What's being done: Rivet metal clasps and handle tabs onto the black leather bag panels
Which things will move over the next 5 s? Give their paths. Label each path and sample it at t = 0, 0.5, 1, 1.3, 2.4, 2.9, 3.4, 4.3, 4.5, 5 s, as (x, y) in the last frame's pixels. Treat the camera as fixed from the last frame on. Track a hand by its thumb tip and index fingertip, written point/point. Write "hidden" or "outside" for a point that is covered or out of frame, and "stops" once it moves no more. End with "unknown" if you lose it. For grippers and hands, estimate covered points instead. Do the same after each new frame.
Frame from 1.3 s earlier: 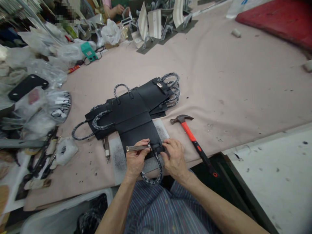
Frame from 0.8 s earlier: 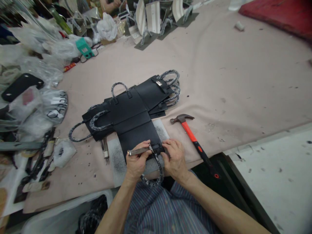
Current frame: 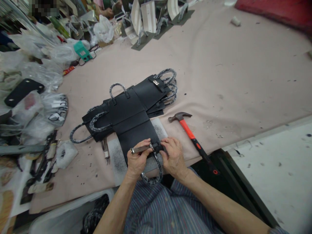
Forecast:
claw hammer with red and black handle: (193, 139) (193, 139) (193, 139) (193, 139) (194, 141) (228, 142) (209, 139) (195, 137) stops
metal punch with crossbar guide: (141, 150) (145, 151) (143, 150) (145, 148) (151, 141) (153, 141) (153, 142) (142, 138) (113, 135) (86, 158)
left hand: (151, 148)/(150, 145) (153, 149)/(152, 146) (152, 147)/(152, 146) (153, 146)/(154, 144) (154, 147)/(156, 144) (153, 148)/(156, 146) (154, 147)/(156, 146) (145, 141)/(147, 139) (112, 136)/(118, 137) (100, 161)/(101, 159)
right hand: (163, 151)/(159, 145) (163, 150)/(159, 145) (163, 150)/(159, 144) (163, 151)/(159, 144) (190, 143)/(191, 139) (205, 147)/(201, 151) unknown

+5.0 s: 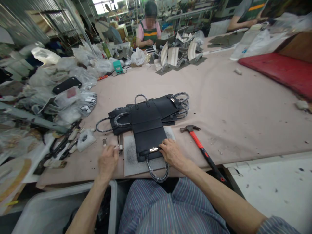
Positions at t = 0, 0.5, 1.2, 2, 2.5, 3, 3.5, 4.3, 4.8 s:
flat metal pronged punch: (121, 144) (121, 144) (121, 144) (121, 144) (118, 151) (133, 141) (139, 148) stops
left hand: (119, 149)/(117, 148) (144, 153)/(147, 155) (139, 159)/(147, 158) (116, 146)/(117, 146) (123, 147)/(120, 149) (140, 145)/(137, 142) (146, 149)/(146, 147) (147, 149)/(146, 147) (148, 149)/(148, 148)
right hand: (161, 150)/(161, 149) (161, 149)/(160, 150) (169, 154)/(161, 154) stops

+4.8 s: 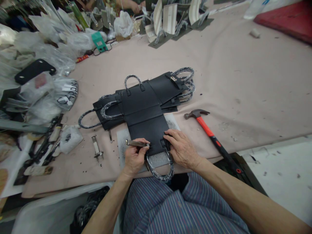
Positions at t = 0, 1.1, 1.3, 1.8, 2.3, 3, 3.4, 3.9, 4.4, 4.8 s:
claw hammer with red and black handle: (212, 136) (212, 136) (212, 136) (210, 139) (219, 144) (207, 151) (207, 133) (209, 140) stops
flat metal pronged punch: (137, 144) (146, 145) (145, 144) (143, 143) (147, 142) (148, 141) (147, 143) (144, 148) (146, 158) (139, 152)
left hand: (147, 146)/(147, 144) (152, 147)/(153, 145) (152, 147)/(153, 144) (151, 147)/(152, 144) (151, 147)/(153, 144) (151, 147)/(153, 144) (152, 148)/(152, 143) (151, 148)/(152, 146) (150, 150)/(151, 148) (146, 147)/(147, 145)
right hand: (172, 147)/(162, 138) (172, 146)/(163, 139) (177, 144)/(170, 137) (206, 136)/(206, 136) (200, 149)/(203, 153) (198, 158)/(202, 163) (204, 131)/(206, 140) (164, 146)/(161, 134) stops

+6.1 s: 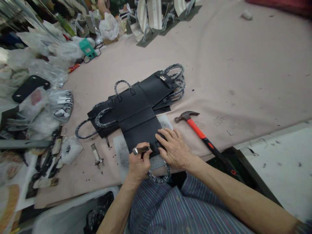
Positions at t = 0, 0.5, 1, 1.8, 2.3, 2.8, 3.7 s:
claw hammer with red and black handle: (202, 137) (205, 139) (203, 145) (194, 157) (200, 130) (202, 138) (202, 138)
flat metal pronged punch: (141, 150) (136, 160) (132, 164) (135, 164) (136, 164) (134, 164) (79, 160)
left hand: (149, 149)/(150, 146) (149, 150)/(151, 147) (148, 151)/(150, 148) (149, 151)/(151, 149) (149, 151)/(151, 149) (149, 149)/(150, 146) (107, 149)/(109, 152)
right hand: (159, 148)/(155, 136) (198, 137)/(200, 130) (193, 137)/(194, 143) (175, 167)/(189, 174) (194, 131)/(200, 139) (160, 150)/(156, 138) (159, 152)/(155, 140)

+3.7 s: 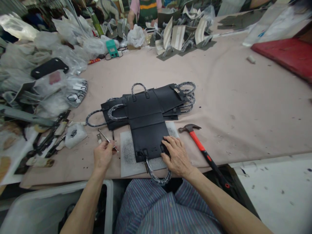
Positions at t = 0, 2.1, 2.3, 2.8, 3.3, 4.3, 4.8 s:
claw hammer with red and black handle: (203, 150) (203, 150) (203, 150) (203, 150) (203, 150) (205, 153) (213, 166)
flat metal pronged punch: (107, 140) (115, 142) stops
thin dark metal punch: (113, 136) (106, 136) (131, 145) (145, 143) (148, 145) (154, 149) (153, 146)
left hand: (115, 141)/(115, 144) (111, 137)/(108, 136) (134, 142)/(131, 138) (149, 141)/(148, 143) (150, 144)/(151, 144) (154, 148)/(157, 149) (153, 149)/(156, 150)
right hand: (163, 154)/(161, 142) (164, 153)/(161, 142) (164, 153)/(161, 142) (164, 153)/(162, 142) (164, 153)/(162, 142) (198, 142)/(196, 151) (198, 156)/(195, 160)

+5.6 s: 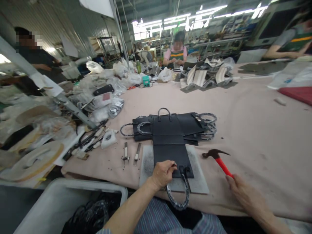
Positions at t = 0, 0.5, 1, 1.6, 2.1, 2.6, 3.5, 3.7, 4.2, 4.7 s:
black leather bag panel with handles: (169, 140) (169, 140) (169, 140) (173, 157) (181, 185) (98, 230) hidden hidden hidden hidden
black leather bag panel with handles: (184, 122) (184, 122) (184, 122) (184, 122) (184, 122) (184, 122) (184, 122) (168, 125) (167, 132) hidden
thin dark metal punch: (174, 166) (172, 162) (135, 143) hidden hidden hidden hidden hidden hidden hidden
left hand: (175, 167)/(178, 168) (175, 165)/(178, 168) (138, 144)/(135, 144) (154, 170)/(150, 162) (154, 193)/(153, 188) outside (142, 152)/(144, 147) (148, 138)/(150, 133) (147, 143)/(148, 145) unknown
right hand: (225, 174)/(228, 181) (182, 173)/(181, 162) (183, 174)/(182, 162) (197, 211)/(191, 193) unknown

